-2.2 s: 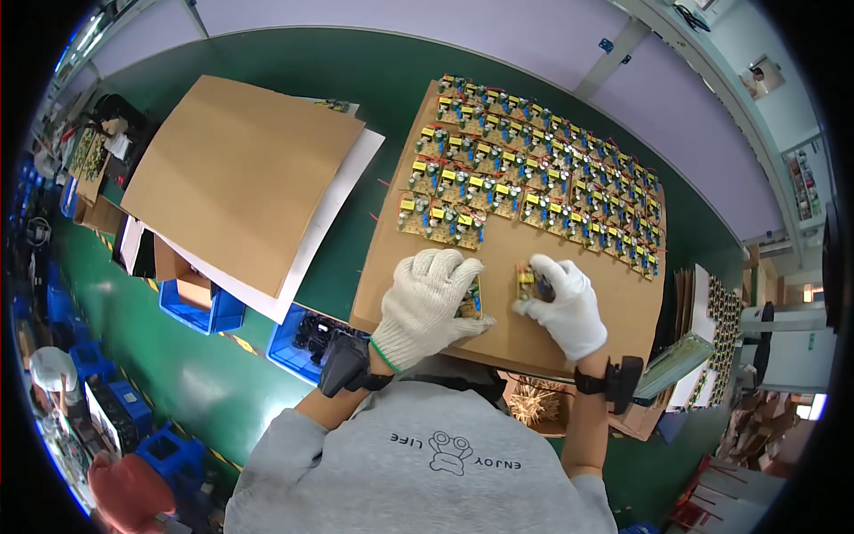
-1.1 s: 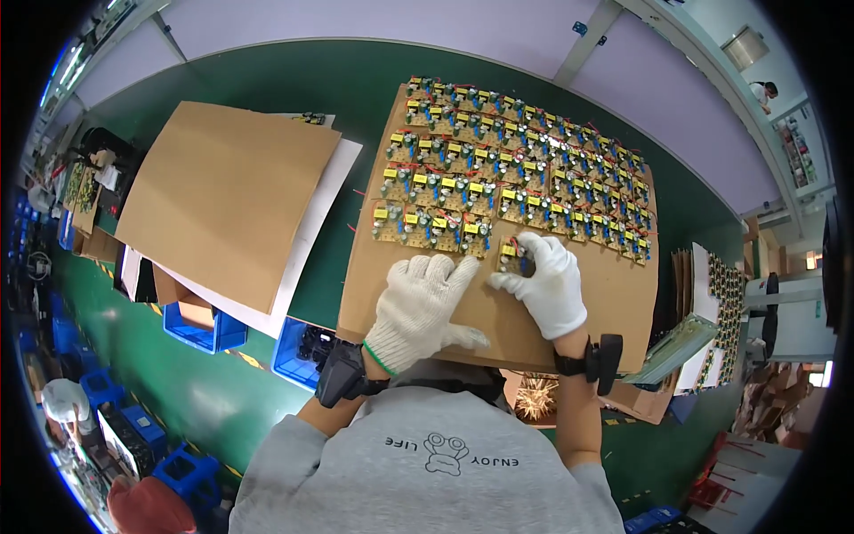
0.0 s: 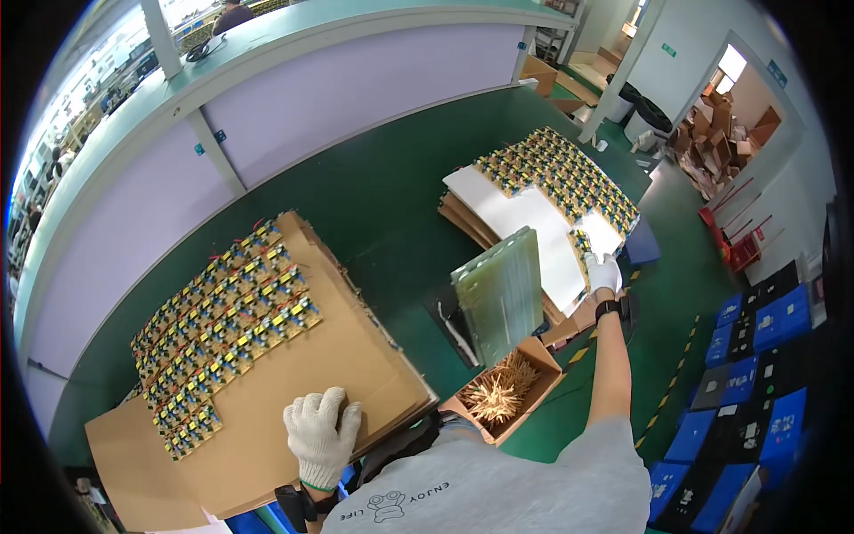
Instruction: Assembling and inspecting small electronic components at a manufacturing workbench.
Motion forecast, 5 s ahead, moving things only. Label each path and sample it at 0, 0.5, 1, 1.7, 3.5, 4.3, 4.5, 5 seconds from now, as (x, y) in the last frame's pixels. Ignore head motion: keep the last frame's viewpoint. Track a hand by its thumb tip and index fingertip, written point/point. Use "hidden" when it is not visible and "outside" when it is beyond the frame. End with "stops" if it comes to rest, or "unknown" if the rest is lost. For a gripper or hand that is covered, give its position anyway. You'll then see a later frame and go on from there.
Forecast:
strip of joined circuit boards: (582, 248) (552, 274) (518, 293) (512, 295) (302, 448) (263, 458) (264, 454) (261, 462)
left hand: (353, 409)/(343, 401) (376, 371)/(365, 361) (378, 369)/(366, 357) (379, 365)/(366, 351) (296, 456)/(268, 431) (270, 475)/(232, 448) (270, 472)/(235, 445) (276, 470)/(242, 443)
right hand: (583, 255)/(600, 256) (532, 285)/(543, 278) (508, 299)/(521, 302) (514, 289)/(516, 297) (308, 429)/(287, 412) (246, 416)/(259, 428) (247, 410)/(260, 426) (272, 424)/(247, 378)

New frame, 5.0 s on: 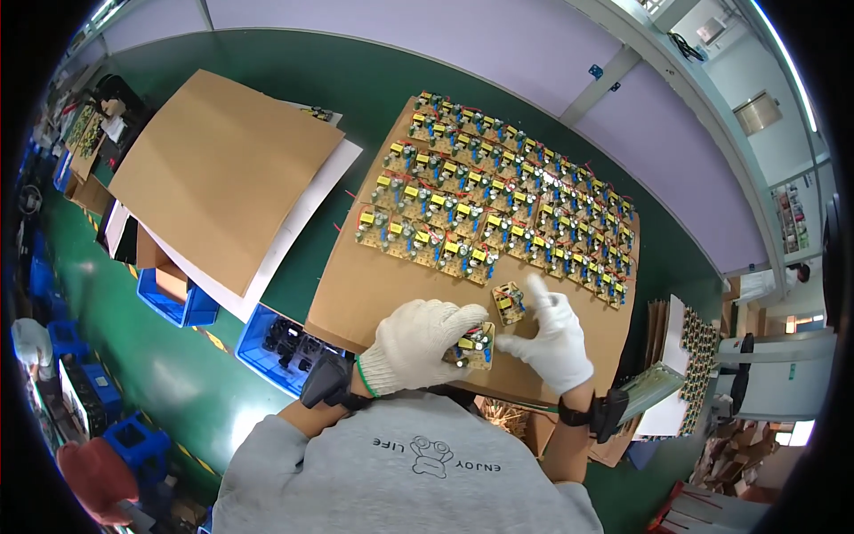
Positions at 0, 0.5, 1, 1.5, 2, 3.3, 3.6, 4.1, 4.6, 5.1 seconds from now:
strip of joined circuit boards: (471, 347) (467, 339) (488, 372) (494, 352) (476, 342) (503, 344) (496, 349) (487, 342) (494, 342) (498, 342)
small circuit board with yellow transformer: (510, 303) (505, 274) (493, 272) stops
small circuit board with yellow transformer: hidden hidden hidden (540, 314) (544, 317) (520, 283) stops
small circuit board with yellow transformer: hidden hidden hidden hidden hidden hidden hidden (538, 337) (540, 312) (549, 294)
left hand: (469, 364)/(480, 317) (465, 357)/(479, 298) (479, 389)/(517, 300) (480, 365)/(538, 297) (459, 356)/(496, 320) (500, 346)/(527, 307) (491, 351)/(509, 329) (488, 370)/(507, 321) (489, 374)/(501, 325) (494, 372)/(502, 312)
right hand: (506, 326)/(537, 277) (510, 291)/(528, 268) (510, 352)/(491, 352) (542, 314)/(548, 318) (534, 335)/(556, 315) (526, 316)/(512, 328) (522, 321)/(505, 327) (539, 319)/(547, 316) (521, 333)/(548, 300) (530, 317)/(564, 290)

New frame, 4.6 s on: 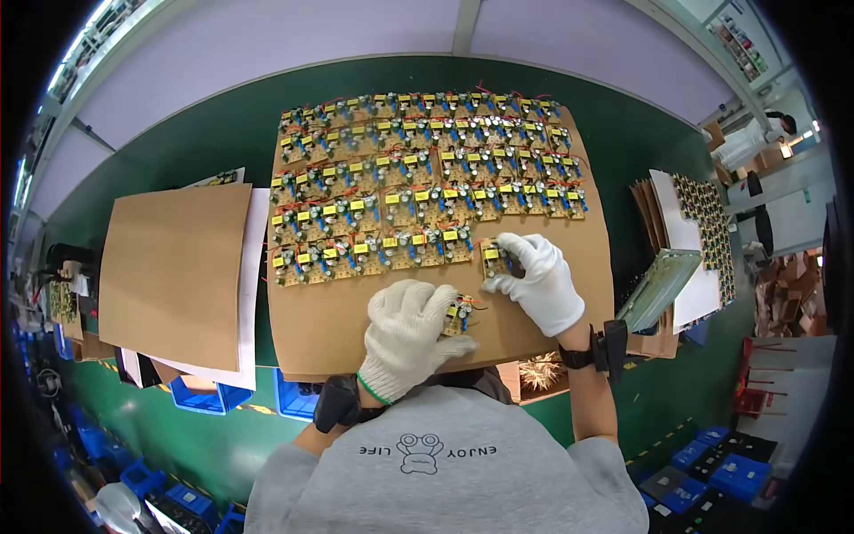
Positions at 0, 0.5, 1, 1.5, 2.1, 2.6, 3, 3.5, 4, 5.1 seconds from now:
strip of joined circuit boards: (456, 315) (458, 315) (514, 315) (520, 250) (513, 239) stops
small circuit board with yellow transformer: (496, 260) (488, 242) stops
strip of joined circuit boards: hidden hidden hidden hidden hidden hidden (682, 268) (695, 279) (655, 305) (657, 299)
left hand: (468, 347)/(454, 296) (471, 344)/(445, 284) (404, 316)/(391, 269) (417, 311)/(407, 271) (405, 300)/(404, 275) (555, 305)/(551, 300) (555, 296)/(555, 294) (557, 288)/(555, 287) stops
right hand: (490, 289)/(501, 243) (485, 273)/(508, 228) (499, 327)/(511, 295) (520, 266)/(521, 229) (597, 270)/(620, 243) (689, 273)/(704, 277) (678, 263)/(695, 246) (691, 279)/(685, 276) (647, 305)/(651, 311) (651, 298)/(656, 302)

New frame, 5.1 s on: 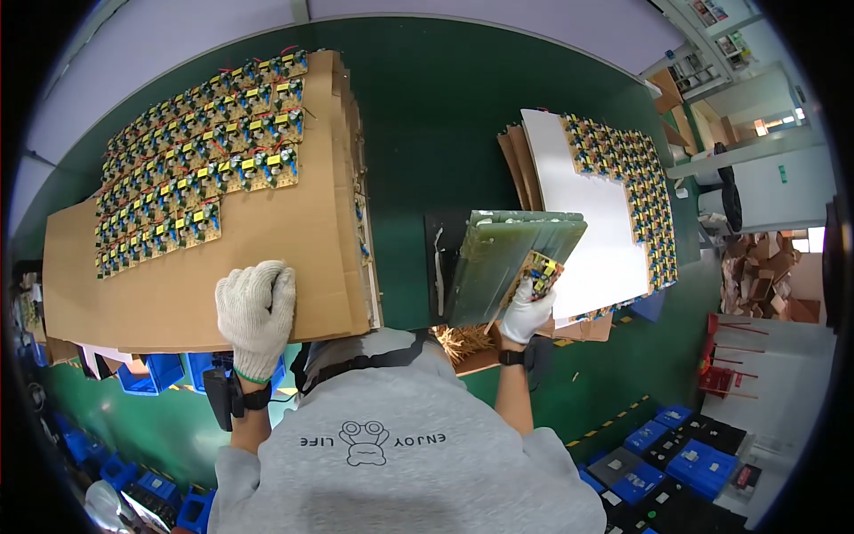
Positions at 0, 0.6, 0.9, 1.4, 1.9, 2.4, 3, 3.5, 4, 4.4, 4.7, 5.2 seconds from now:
strip of joined circuit boards: (536, 278) (527, 287) (529, 286) (515, 286) (429, 326) (367, 298) (266, 295) (239, 293) (240, 294) (265, 295) (271, 303) (268, 302)
small circuit board with yellow transformer: hidden hidden hidden hidden hidden hidden hidden (278, 239) (245, 213) (227, 221) stops
left hand: (286, 276)/(279, 270) (286, 277)/(282, 272) (287, 274)/(283, 269) (288, 275)/(282, 269) (405, 333)/(421, 297) (344, 326)/(331, 271) (260, 318)/(231, 269) (258, 312)/(225, 260) (258, 310)/(217, 258) (273, 301)/(222, 251) (280, 314)/(257, 270) (277, 309)/(253, 268)
right hand: (524, 276)/(539, 281) (513, 284)/(524, 293) (516, 283)/(524, 291) (512, 279)/(520, 288) (401, 336)/(427, 306) (403, 247)/(399, 277) (272, 233)/(271, 256) (292, 252)/(307, 193) (251, 236)/(262, 195) (259, 258)/(278, 259) (266, 269)/(287, 270) (259, 264)/(274, 285)

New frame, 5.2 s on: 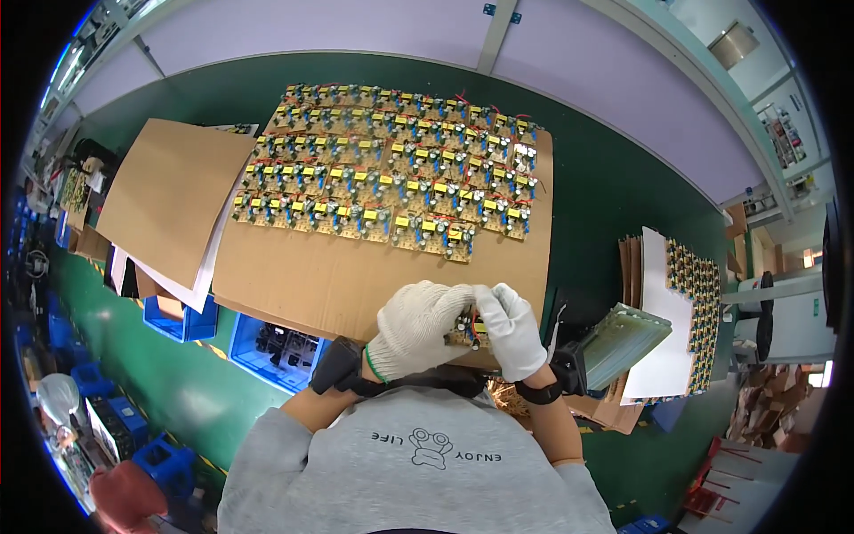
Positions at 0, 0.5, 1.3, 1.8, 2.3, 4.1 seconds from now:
strip of joined circuit boards: (468, 327) (452, 311) (477, 336) (476, 339) (419, 318) (236, 242)
small circuit board with yellow transformer: hidden (510, 283) (484, 251) stops
small circuit board with yellow transformer: hidden hidden hidden hidden (518, 302) (516, 259)
left hand: (469, 334)/(474, 295) (460, 319)/(456, 277) (480, 332)/(471, 261) (476, 344)/(480, 276) (442, 341)/(419, 281) (492, 317)/(492, 290)
right hand: (473, 293)/(475, 314) (493, 275)/(529, 251) (482, 287)/(480, 289) (491, 300)/(479, 305) (504, 318)/(531, 277) (680, 305)/(690, 303)

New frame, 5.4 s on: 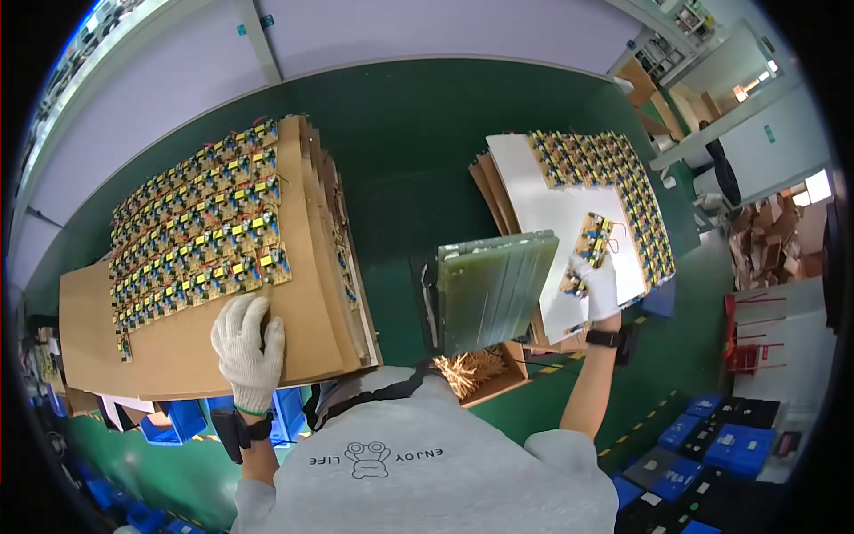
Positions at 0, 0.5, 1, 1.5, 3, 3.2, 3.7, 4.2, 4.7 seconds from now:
strip of joined circuit boards: (586, 255) (524, 301) (526, 295) (461, 342) (489, 347) (510, 322) (524, 291) (530, 293) (525, 314)
left hand: (273, 323)/(261, 302) (280, 322)/(269, 301) (279, 323)/(267, 298) (455, 363)/(451, 331) (461, 387)/(477, 299) (490, 415)/(505, 342) (394, 322)/(417, 304) (418, 333)/(435, 324) (437, 331)/(445, 319)
right hand: (572, 256)/(580, 250) (502, 304)/(524, 309) (517, 295)/(533, 293) (450, 364)/(470, 341) (479, 353)/(490, 330) (481, 339)/(495, 323) (513, 302)/(523, 297) (534, 301)/(547, 283) (547, 308)/(538, 302)

